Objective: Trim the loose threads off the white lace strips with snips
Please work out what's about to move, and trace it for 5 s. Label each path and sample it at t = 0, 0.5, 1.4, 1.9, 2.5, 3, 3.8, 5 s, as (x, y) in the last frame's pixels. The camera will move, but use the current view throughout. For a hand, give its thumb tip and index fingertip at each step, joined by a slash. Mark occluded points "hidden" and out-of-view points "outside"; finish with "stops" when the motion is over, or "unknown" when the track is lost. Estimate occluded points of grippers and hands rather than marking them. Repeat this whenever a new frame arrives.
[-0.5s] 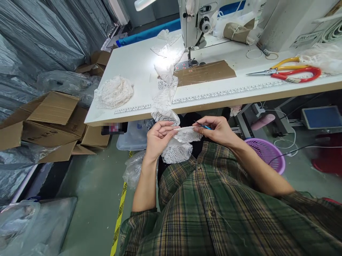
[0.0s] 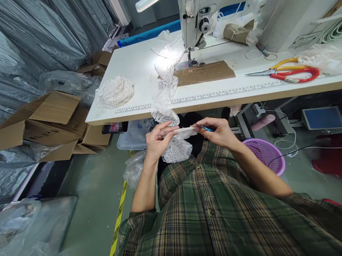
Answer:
blue-handled thread snips: (205, 128) (201, 129) (190, 136) (196, 115) (190, 145) (197, 137) (183, 131) (187, 140)
bunch of white lace pieces: (179, 143) (180, 144) (171, 150) (172, 146) (169, 148) (178, 147) (176, 145) (172, 147)
left hand: (176, 132)/(172, 122) (177, 134)/(170, 125) (171, 140)/(167, 132) (154, 120)/(161, 126) (157, 132)/(159, 133) (181, 135)/(181, 133) (176, 132)/(176, 135) (182, 157)/(178, 158)
right hand: (194, 130)/(192, 131) (191, 133)/(189, 133) (182, 143)/(184, 145) (184, 118)/(183, 121) (180, 150)/(181, 150) (187, 143)/(191, 144) (179, 127)/(182, 137) (178, 143)/(181, 147)

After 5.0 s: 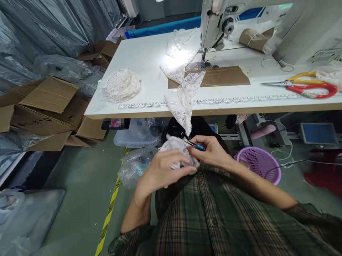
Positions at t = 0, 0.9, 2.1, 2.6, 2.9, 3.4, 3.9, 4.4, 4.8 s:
blue-handled thread snips: (196, 146) (190, 135) (196, 136) (199, 139) (198, 140) (197, 139) (201, 134) (198, 135) (198, 135)
left hand: (190, 163)/(186, 164) (187, 141)/(186, 141) (185, 142)/(183, 140) (184, 140)/(182, 141) (183, 139)/(180, 141) (183, 139)/(180, 141) (184, 138)/(182, 142) (183, 134)/(186, 139) (188, 140)/(187, 139)
right hand: (186, 148)/(188, 152) (188, 133)/(190, 144) (188, 141)/(189, 143) (190, 143)/(191, 146) (189, 141)/(192, 147) (188, 142)/(190, 146) (191, 138)/(189, 134) (189, 140)/(194, 143) (189, 141)/(192, 141)

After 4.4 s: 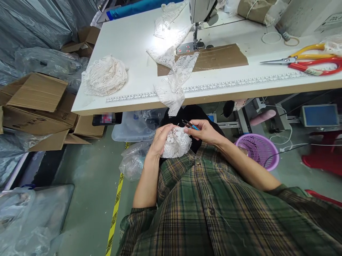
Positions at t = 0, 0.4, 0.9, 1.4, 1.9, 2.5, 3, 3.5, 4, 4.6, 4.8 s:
blue-handled thread snips: (192, 126) (192, 126) (192, 125) (207, 108) (187, 125) (189, 125) (199, 116) (197, 117) (201, 123) (203, 128) (201, 127)
left hand: (176, 126)/(179, 131) (181, 131)/(181, 130) (179, 129)/(179, 125) (175, 140)/(171, 130) (178, 136)/(174, 127) (181, 136)/(179, 131) (177, 129)/(175, 125) (182, 125)/(180, 124) (181, 130)/(181, 129) (180, 133)/(182, 133) (179, 131)/(180, 130)
right hand: (182, 132)/(189, 134) (182, 132)/(186, 132) (182, 131)/(188, 132) (197, 114)/(199, 117) (177, 131)/(183, 135) (182, 134)/(187, 135) (188, 124)/(194, 126) (187, 125)/(193, 127) (189, 129)/(193, 127) (191, 130)/(194, 130) (189, 130)/(190, 130)

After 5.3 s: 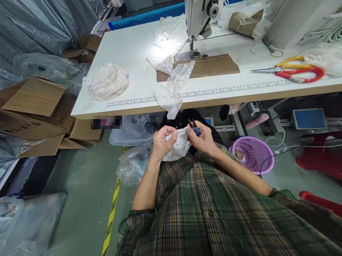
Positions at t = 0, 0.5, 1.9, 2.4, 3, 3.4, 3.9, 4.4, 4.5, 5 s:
blue-handled thread snips: (194, 128) (189, 132) (184, 133) (187, 133) (184, 122) (185, 146) (187, 134) (178, 133) (179, 133) (180, 135)
bunch of white lace pieces: (177, 144) (175, 150) (174, 148) (171, 148) (176, 144) (173, 155) (172, 148) stops
chained white lace strip: (173, 78) (173, 78) (173, 78) (173, 78) (170, 89) (167, 83) (165, 76) (166, 78) (166, 79) (166, 76)
left hand: (178, 132)/(175, 136) (182, 135)/(180, 136) (177, 144)/(174, 134) (174, 146)/(172, 131) (175, 137)/(175, 141) (162, 138)/(177, 139) (177, 143)/(170, 136) (176, 142)/(175, 141) stops
right hand: (184, 129)/(186, 134) (181, 143)/(184, 140) (175, 141)/(178, 144) (179, 138)/(179, 140) (174, 128)/(182, 135) (179, 154)/(180, 155) (181, 141)/(182, 142) (174, 131)/(176, 141) (175, 131)/(177, 141) (176, 135)/(180, 143)

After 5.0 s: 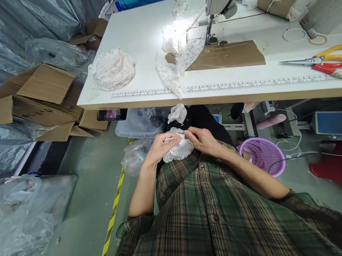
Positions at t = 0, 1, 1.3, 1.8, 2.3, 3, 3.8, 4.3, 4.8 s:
blue-handled thread snips: (187, 133) (196, 136) (201, 133) (207, 124) (205, 125) (190, 122) (202, 123) (191, 129) (201, 124)
bunch of white lace pieces: (178, 146) (173, 145) (179, 146) (181, 141) (183, 140) (180, 142) (182, 145) (182, 146) (181, 143)
chained white lace strip: (177, 65) (177, 75) stops
left hand: (182, 140)/(181, 141) (171, 127)/(175, 122) (185, 134)/(182, 133) (188, 127)/(187, 126) (189, 124)/(186, 127) (188, 130)/(185, 130) (188, 132)/(185, 136) (188, 133)/(185, 136) (175, 121)/(180, 125)
right hand: (183, 133)/(187, 141) (181, 136)/(182, 139) (187, 138)/(192, 142) (193, 129)/(196, 131) (194, 126)/(196, 131) (191, 120)/(186, 128) (201, 117)/(192, 128) (191, 127)/(197, 138) (191, 127)/(192, 131)

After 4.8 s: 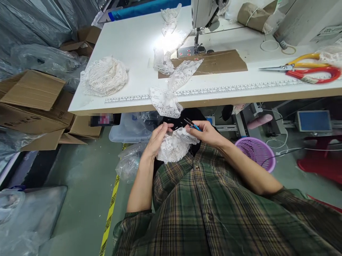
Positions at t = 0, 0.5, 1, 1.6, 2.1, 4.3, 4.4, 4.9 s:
blue-handled thread snips: (193, 126) (212, 111) (209, 118) (208, 117) (214, 115) (214, 121) (205, 129) (193, 132)
small white lace piece: (186, 135) (200, 125) (195, 131) (199, 131) (202, 129) hidden hidden hidden
left hand: (169, 125)/(174, 128) (170, 144)/(168, 133) (169, 141)/(168, 131) (176, 141)/(175, 140) (167, 136)/(166, 136) (184, 160)/(180, 152) (181, 154)/(180, 153) (151, 137)/(153, 139)
right hand: (185, 130)/(186, 133) (204, 117)/(204, 121) (200, 124)/(201, 127) (201, 123)/(199, 124) (206, 121)/(205, 122) (212, 120)/(207, 117) (197, 131)/(194, 132) (188, 134)/(192, 142)

